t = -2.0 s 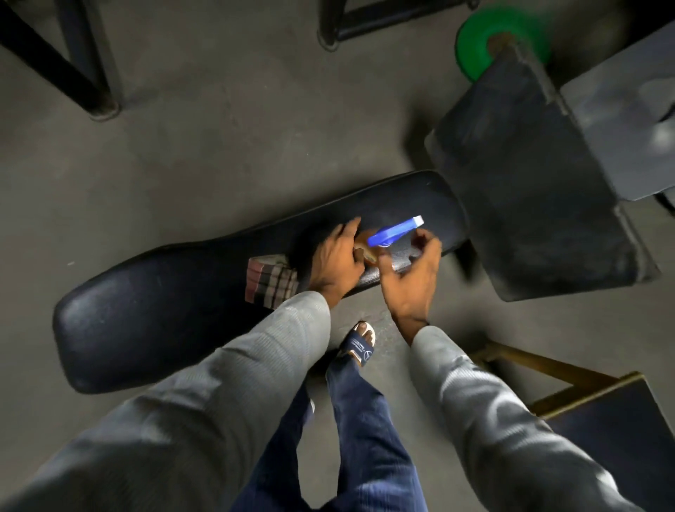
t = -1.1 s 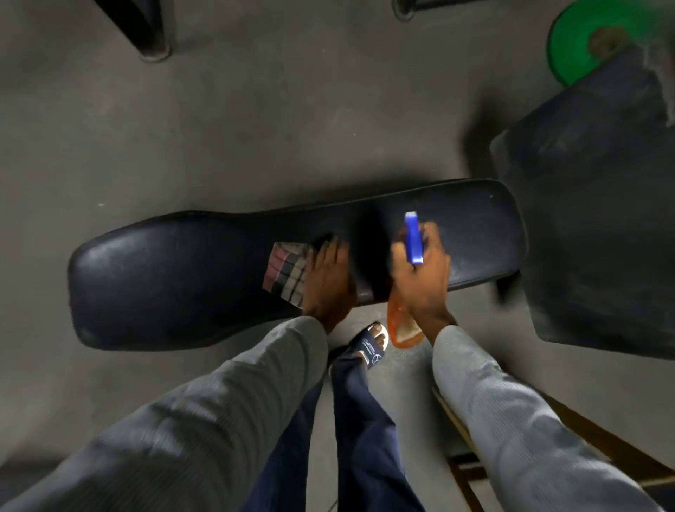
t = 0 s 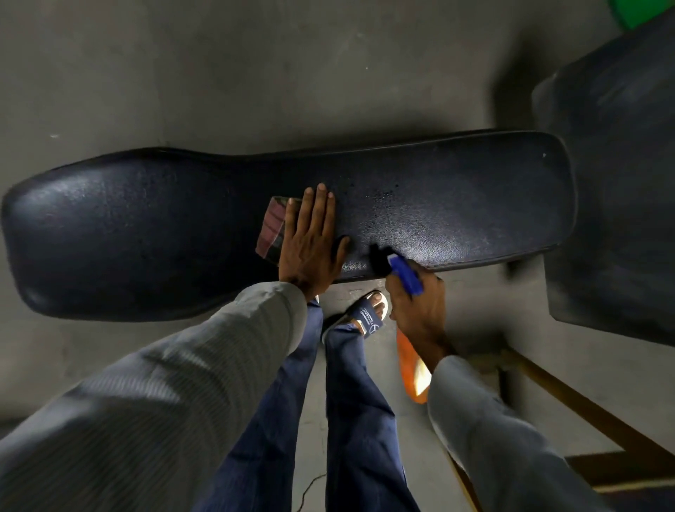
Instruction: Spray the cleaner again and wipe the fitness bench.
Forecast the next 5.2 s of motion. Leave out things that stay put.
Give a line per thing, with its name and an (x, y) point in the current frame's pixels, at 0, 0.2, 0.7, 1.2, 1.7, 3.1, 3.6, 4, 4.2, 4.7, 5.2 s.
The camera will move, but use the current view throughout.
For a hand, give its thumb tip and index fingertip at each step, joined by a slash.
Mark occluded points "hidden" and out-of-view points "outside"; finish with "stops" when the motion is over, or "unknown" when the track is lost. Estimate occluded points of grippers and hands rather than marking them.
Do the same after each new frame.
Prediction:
orange spray bottle with blue nozzle: (411, 325) (412, 339) (433, 349) (476, 338) (523, 303) (523, 343) (524, 321) (480, 303) (440, 290) (203, 229) (26, 246)
left hand: (347, 236)/(326, 195) (345, 235)/(326, 195) (345, 235)/(326, 196) (385, 220)/(370, 183) (389, 218)/(378, 180) (389, 219)/(381, 180) (389, 219)/(382, 180) (392, 220)/(383, 181) (387, 229)/(390, 192) (280, 242)/(267, 231) (170, 237)/(171, 227)
right hand: (388, 271)/(396, 289) (390, 288)/(398, 306) (410, 287)/(413, 309) (458, 282)/(453, 301) (510, 259)/(500, 276) (520, 304)/(503, 314) (518, 280)/(509, 293) (490, 249)/(480, 263) (467, 227)/(461, 247) (227, 161)/(236, 170) (48, 205)/(61, 186)

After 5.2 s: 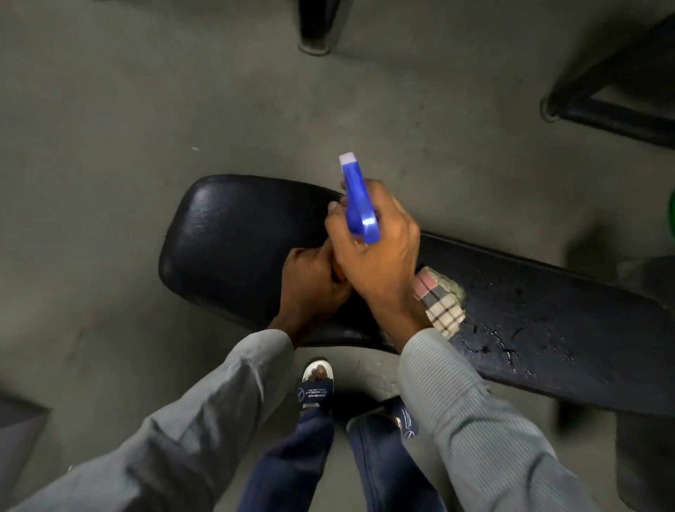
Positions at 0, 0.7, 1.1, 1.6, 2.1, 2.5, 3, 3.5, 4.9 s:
orange spray bottle with blue nozzle: (351, 230) (375, 242) (362, 244) stops
folded plaid cloth: (438, 301) (438, 301) (440, 304) (504, 354) (536, 358) (537, 282) (507, 289) (540, 356) (593, 336)
left hand: (352, 265)/(343, 257) (357, 282)/(339, 260) (383, 340)/(384, 326) (427, 301)/(424, 270) (421, 300)/(423, 270) (427, 301)/(427, 268) (429, 301)/(426, 267) (506, 295)/(506, 264) (509, 308)/(508, 272)
right hand: (338, 205)/(349, 195) (381, 283)/(394, 242) (407, 303)/(421, 272) (469, 349)/(499, 328) (512, 347)/(540, 331) (510, 273)/(534, 254) (470, 288)/(485, 260) (501, 355)/(522, 326) (548, 332)/(569, 305)

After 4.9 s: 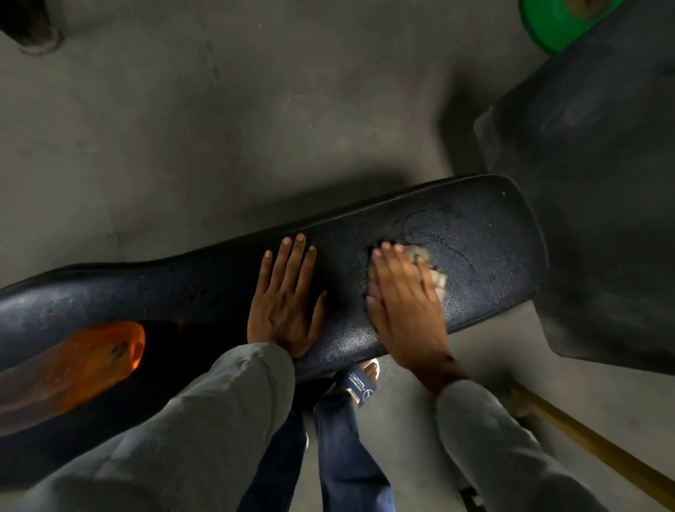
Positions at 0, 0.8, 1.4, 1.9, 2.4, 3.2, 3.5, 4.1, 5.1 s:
folded plaid cloth: (410, 277) (424, 218) (399, 224) (462, 250) (466, 260) (507, 211) (468, 250) (467, 215) (475, 272)
left hand: (322, 289)/(306, 247) (321, 290)/(306, 246) (331, 282)/(311, 248) (392, 235)/(387, 198) stops
right hand: (373, 291)/(383, 247) (384, 212)/(410, 178) (359, 245)/(366, 200) (423, 243)/(442, 208) (429, 248)/(452, 217) (480, 202)/(501, 173) (425, 238)/(451, 205) (428, 214)/(444, 181) (432, 266)/(454, 231)

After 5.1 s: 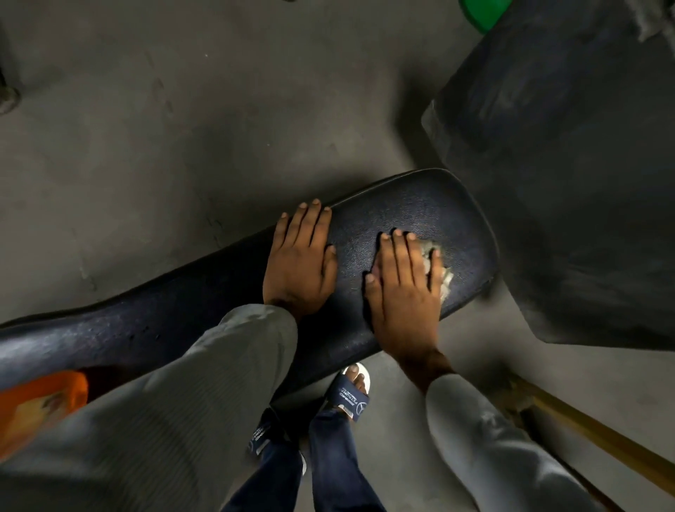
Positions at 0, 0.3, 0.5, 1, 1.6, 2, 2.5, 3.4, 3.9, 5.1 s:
orange spray bottle with blue nozzle: (29, 414) (29, 414) (29, 414) (29, 414) (29, 414) (29, 414) (29, 414) (29, 414) (29, 414) outside
folded plaid cloth: (417, 272) (392, 262) (375, 290) (242, 290) (265, 259) (199, 336) (209, 347) (238, 355) (246, 348) (197, 357)
left hand: (331, 245)/(323, 208) (327, 247)/(319, 210) (265, 277)/(253, 243) (161, 343)/(139, 316) (163, 343)/(138, 317) (143, 388)/(115, 358) (146, 385)/(122, 354) (175, 379)/(190, 357) (207, 375)/(213, 372) outside
right hand: (373, 272)/(391, 233) (354, 268)/(368, 229) (336, 301)/(347, 257) (213, 318)/(197, 278) (233, 273)/(227, 232) (163, 371)/(144, 336) (179, 374)/(167, 339) (248, 356)/(274, 314) (255, 366)/(284, 350) (201, 381)/(199, 316)

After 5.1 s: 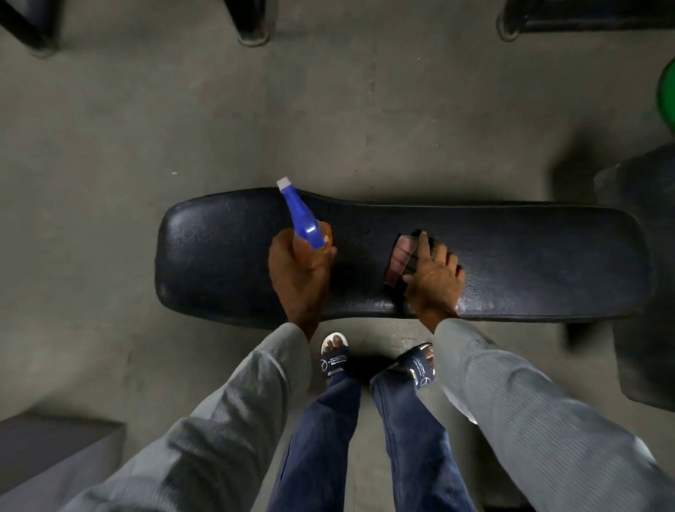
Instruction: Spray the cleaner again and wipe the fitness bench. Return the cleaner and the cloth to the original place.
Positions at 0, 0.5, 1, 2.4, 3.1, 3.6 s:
orange spray bottle with blue nozzle: (309, 234) (316, 242) (370, 267) outside outside outside
folded plaid cloth: (409, 262) (422, 274) (487, 300) outside outside outside
left hand: (330, 246)/(306, 237) (328, 270)/(328, 264) (387, 295)/(367, 276) outside outside outside
right hand: (404, 279)/(425, 236) (415, 268)/(434, 262) (485, 292)/(502, 285) outside outside outside

